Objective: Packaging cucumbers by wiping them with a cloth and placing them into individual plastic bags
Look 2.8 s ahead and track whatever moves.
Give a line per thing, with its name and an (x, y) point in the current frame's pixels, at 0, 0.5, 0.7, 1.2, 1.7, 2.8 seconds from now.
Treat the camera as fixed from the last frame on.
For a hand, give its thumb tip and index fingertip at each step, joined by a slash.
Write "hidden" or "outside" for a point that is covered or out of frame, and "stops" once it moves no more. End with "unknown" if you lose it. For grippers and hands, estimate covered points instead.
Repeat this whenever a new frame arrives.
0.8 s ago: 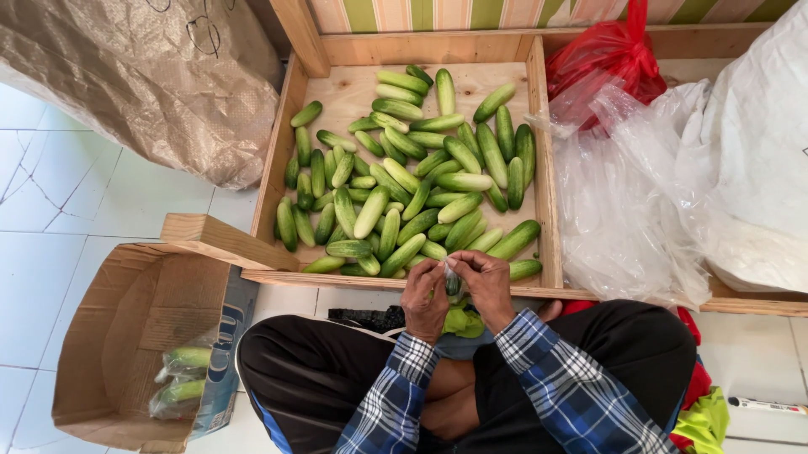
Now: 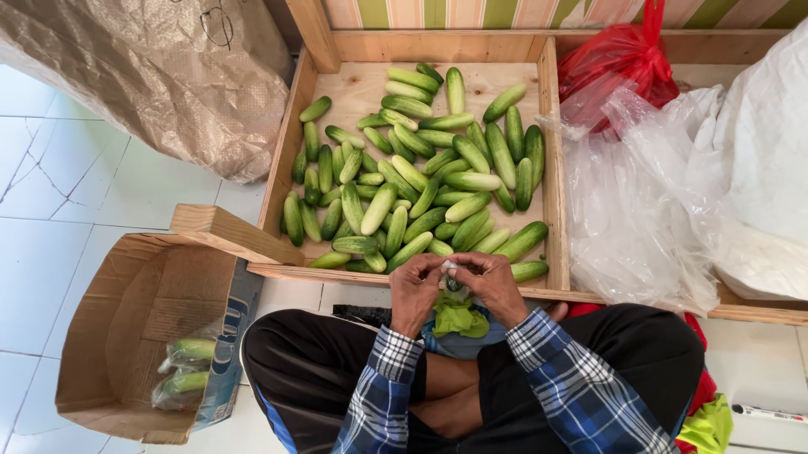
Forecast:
cucumber in clear plastic bag: (453, 284) (455, 280) (456, 280) (458, 279) (459, 280) (376, 277)
left hand: (447, 266)/(449, 257) (447, 263)/(450, 257) (453, 258)/(444, 255) (453, 260)/(450, 251) (437, 258)/(445, 263) (322, 263)/(327, 263)
right hand: (444, 272)/(445, 256) (455, 269)/(454, 264) (463, 270)/(455, 263) (457, 265)/(451, 254) (454, 263)/(456, 248) (385, 309)/(385, 249)

